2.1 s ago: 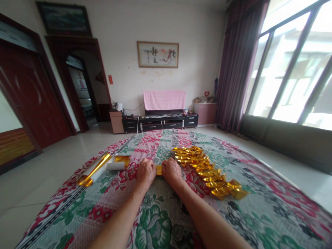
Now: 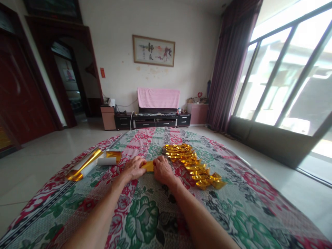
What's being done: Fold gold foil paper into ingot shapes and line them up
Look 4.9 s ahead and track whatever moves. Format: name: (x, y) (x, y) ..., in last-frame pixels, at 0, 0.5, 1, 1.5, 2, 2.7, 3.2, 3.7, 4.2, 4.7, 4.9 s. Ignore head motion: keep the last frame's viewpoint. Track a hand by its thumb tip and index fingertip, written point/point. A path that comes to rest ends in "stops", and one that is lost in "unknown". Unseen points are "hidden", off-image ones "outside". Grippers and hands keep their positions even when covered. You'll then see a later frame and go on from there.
small gold foil sheet: (149, 167) (149, 167) (149, 167) (148, 166) (148, 165) (150, 164) (151, 158) (150, 162) (151, 157) stops
left hand: (144, 169)/(146, 164) (140, 168)/(146, 164) (143, 169)/(145, 164) (138, 167)/(144, 156) (143, 165)/(147, 156) (146, 161)/(150, 157) (149, 159)/(152, 155) (148, 157)/(149, 155) (146, 157)/(146, 154) stops
right hand: (155, 166)/(154, 165) (156, 166)/(153, 166) (155, 167)/(154, 165) (156, 167)/(154, 162) (155, 167)/(154, 162) (156, 160)/(156, 152) (157, 157)/(156, 151) (155, 157)/(154, 155) (158, 156)/(157, 151) (155, 159)/(151, 159) (156, 157)/(153, 156)

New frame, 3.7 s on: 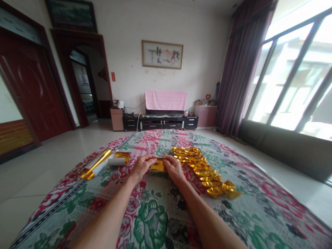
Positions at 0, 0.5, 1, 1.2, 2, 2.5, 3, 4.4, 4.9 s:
small gold foil sheet: (158, 165) (159, 160) (157, 159) (158, 159) (159, 157) (161, 163) (161, 165) (158, 166) (158, 166)
left hand: (156, 160)/(158, 157) (155, 159)/(154, 156) (155, 160)/(154, 153) (153, 158)/(156, 154) (154, 157)/(156, 156) (156, 161)/(158, 162) (157, 162)/(161, 163) (155, 165)/(157, 167) (155, 164)/(157, 167)
right hand: (164, 160)/(162, 158) (167, 159)/(165, 153) (163, 162)/(159, 161) (164, 160)/(161, 158) (164, 160)/(163, 156) (166, 159)/(162, 159) (166, 163)/(163, 160) (164, 163)/(161, 166) (164, 163)/(163, 166)

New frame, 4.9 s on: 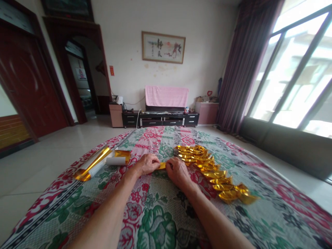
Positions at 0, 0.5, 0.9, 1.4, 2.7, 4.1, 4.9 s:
small gold foil sheet: (162, 166) (162, 166) (162, 166) (162, 167) (163, 156) (165, 161) (162, 164)
left hand: (159, 164)/(161, 167) (158, 164)/(157, 166) (158, 165)/(159, 164) (158, 165)/(159, 166) (162, 154)/(162, 154) (165, 159)/(166, 150) (162, 157)/(164, 155)
right hand: (169, 163)/(167, 166) (169, 162)/(167, 167) (168, 162)/(167, 166) (169, 164)/(168, 164) (166, 160)/(166, 156) (171, 156)/(170, 157) (169, 158)/(166, 156)

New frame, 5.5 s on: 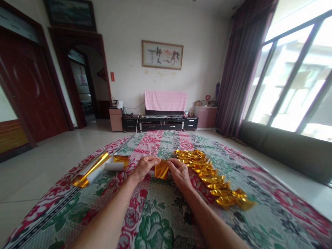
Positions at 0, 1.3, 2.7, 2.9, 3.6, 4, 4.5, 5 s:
small gold foil sheet: (161, 169) (163, 164) (164, 156) (164, 157) (162, 161) stops
left hand: (159, 160)/(162, 160) (163, 161)/(163, 163) (159, 160)/(160, 159) (159, 159)/(160, 160) (159, 158)/(160, 158) (158, 157)/(159, 157) (158, 157)/(159, 157) (159, 157)/(159, 153)

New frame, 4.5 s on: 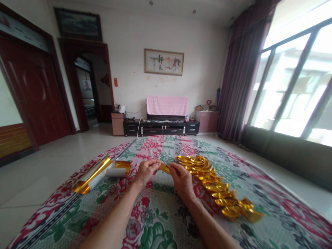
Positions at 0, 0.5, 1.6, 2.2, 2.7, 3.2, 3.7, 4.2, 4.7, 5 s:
small gold foil sheet: (165, 168) (165, 167) (162, 176) stops
left hand: (160, 164)/(162, 163) (161, 164)/(161, 159) (157, 172)/(161, 172) (158, 173)/(162, 174) (158, 174)/(162, 174) (158, 176)/(161, 176) (157, 175)/(161, 176) (156, 176)/(160, 176) (162, 177)/(160, 176) (155, 177)/(158, 175)
right hand: (171, 167)/(169, 165) (171, 167)/(168, 166) (168, 174)/(165, 177) (168, 175)/(165, 180) stops

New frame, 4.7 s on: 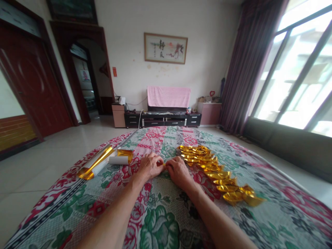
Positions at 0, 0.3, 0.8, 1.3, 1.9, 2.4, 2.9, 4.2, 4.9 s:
small gold foil sheet: (164, 167) (162, 166) (161, 166) (164, 160) (161, 161) (165, 156) (163, 156) (165, 165) (166, 163)
left hand: (164, 165)/(162, 164) (157, 165)/(160, 163) (155, 162)/(160, 164) (157, 164)/(161, 153) (159, 160)/(162, 158) (161, 161)/(161, 147) (163, 159)/(161, 147) (158, 165)/(162, 167) (157, 163)/(162, 163)
right hand: (169, 165)/(166, 166) (169, 165)/(166, 166) (169, 164)/(167, 165) (172, 163)/(170, 163) (172, 165)/(166, 162) (164, 166)/(171, 149) (172, 160)/(170, 155) (169, 168)/(167, 166) (170, 168)/(168, 168)

